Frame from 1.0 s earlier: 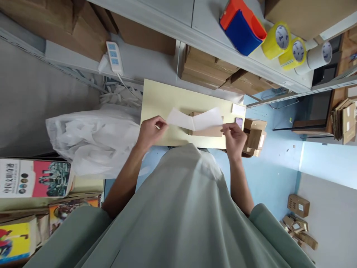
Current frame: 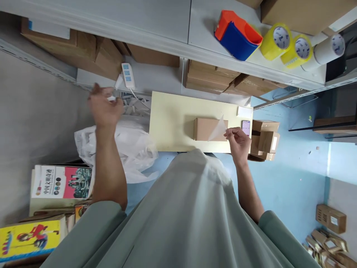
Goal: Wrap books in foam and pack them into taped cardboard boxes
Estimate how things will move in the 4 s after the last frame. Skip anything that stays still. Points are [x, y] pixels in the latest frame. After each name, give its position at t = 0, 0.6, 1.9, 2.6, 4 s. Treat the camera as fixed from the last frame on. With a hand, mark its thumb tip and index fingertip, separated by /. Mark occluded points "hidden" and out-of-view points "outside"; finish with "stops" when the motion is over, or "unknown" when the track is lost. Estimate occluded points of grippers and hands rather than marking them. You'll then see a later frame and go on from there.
white adhesive label: [218, 130] [230, 126] [232, 138] [222, 137] [212, 129]
right hand: [227, 129]/[226, 133] [231, 136]/[227, 137] [246, 137]/[244, 141] [236, 135]/[234, 141] [219, 131]/[223, 136]

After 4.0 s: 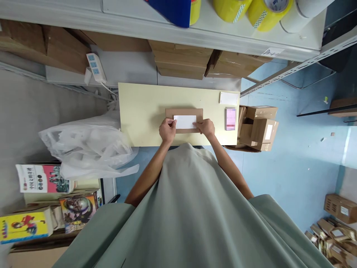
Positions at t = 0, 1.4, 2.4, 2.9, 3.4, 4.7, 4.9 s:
white adhesive label: [185, 122] [181, 121] [185, 122] [186, 123] [183, 123] [190, 126] [194, 122]
small sealed cardboard box: [184, 120] [184, 120] [184, 120] [184, 120] [185, 121] [189, 125] [193, 129]
left hand: [175, 120]/[173, 122] [175, 120]/[174, 121] [176, 129]/[173, 121] [175, 129]/[172, 121] [177, 130]/[172, 123] [177, 133]/[176, 131] [176, 137]/[175, 133]

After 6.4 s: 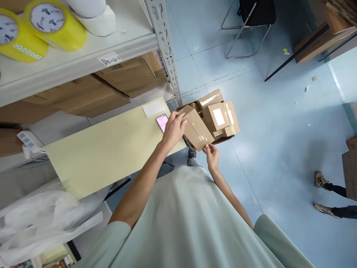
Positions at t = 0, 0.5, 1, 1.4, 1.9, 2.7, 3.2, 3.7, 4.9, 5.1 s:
small sealed cardboard box: [195, 129] [199, 120] [199, 120] [199, 120] hidden hidden hidden hidden hidden hidden
left hand: [185, 121]/[186, 113] [171, 137]/[175, 130] [121, 200]/[123, 190] outside outside outside outside outside outside outside
right hand: [207, 144]/[204, 142] [199, 139]/[197, 141] [143, 167]/[150, 163] [58, 245]/[75, 230] outside outside outside/[58, 266] unknown

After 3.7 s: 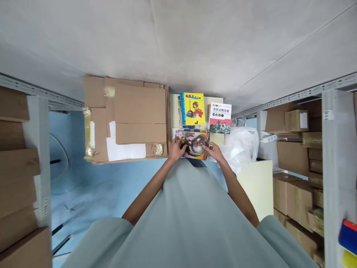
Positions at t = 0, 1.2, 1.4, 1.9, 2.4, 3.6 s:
dark illustrated paperback book: [191, 144] [233, 120] [233, 125] [234, 133] [231, 126] [279, 183]
left hand: [185, 145]/[184, 140] [224, 136]/[216, 124] [222, 139]/[212, 120] [207, 138]/[205, 134] [217, 147]/[214, 136] [237, 163]/[232, 156]

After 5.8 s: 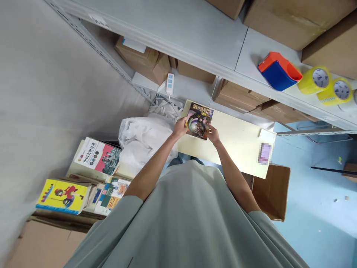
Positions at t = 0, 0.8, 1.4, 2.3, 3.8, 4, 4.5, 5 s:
long white foam sheet: hidden [137, 158] [115, 131] [207, 139] [211, 134] [210, 135] [214, 139] [214, 136]
left hand: [189, 127]/[191, 117] [123, 157]/[124, 156] [93, 142]/[94, 133] [190, 130]/[186, 127] [222, 142]/[218, 131] [218, 144]/[214, 130] [198, 132]/[192, 120] [194, 126]/[189, 118]
right hand: [204, 131]/[205, 125] [176, 138]/[179, 138] [130, 127]/[139, 128] [247, 141]/[249, 147] [225, 143]/[230, 137] [231, 148]/[237, 141] [232, 150]/[239, 143] [215, 144]/[221, 137]

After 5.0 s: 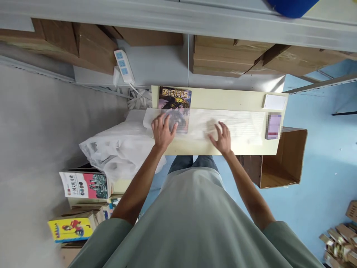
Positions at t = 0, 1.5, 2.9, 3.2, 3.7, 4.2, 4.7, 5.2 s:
dark illustrated paperback book: [174, 109] [174, 109] [175, 108] [174, 108] [182, 86] [242, 137] [229, 127] [225, 126]
long white foam sheet: [204, 126] [205, 124] [207, 128] [204, 128] [210, 127] [210, 127] [210, 127] [215, 126]
left hand: [173, 122]/[164, 113] [218, 131]/[214, 119] [170, 103]/[160, 95] [169, 102]/[163, 101] [178, 94]/[168, 91] [241, 128]/[230, 125] [223, 120]/[218, 117] [220, 119]/[214, 117]
right hand: [207, 135]/[213, 123] [234, 131]/[242, 120] [185, 129]/[187, 130] [185, 129]/[188, 131] [184, 128]/[188, 123] [256, 141]/[246, 138] [239, 130]/[236, 130] [261, 138]/[260, 139]

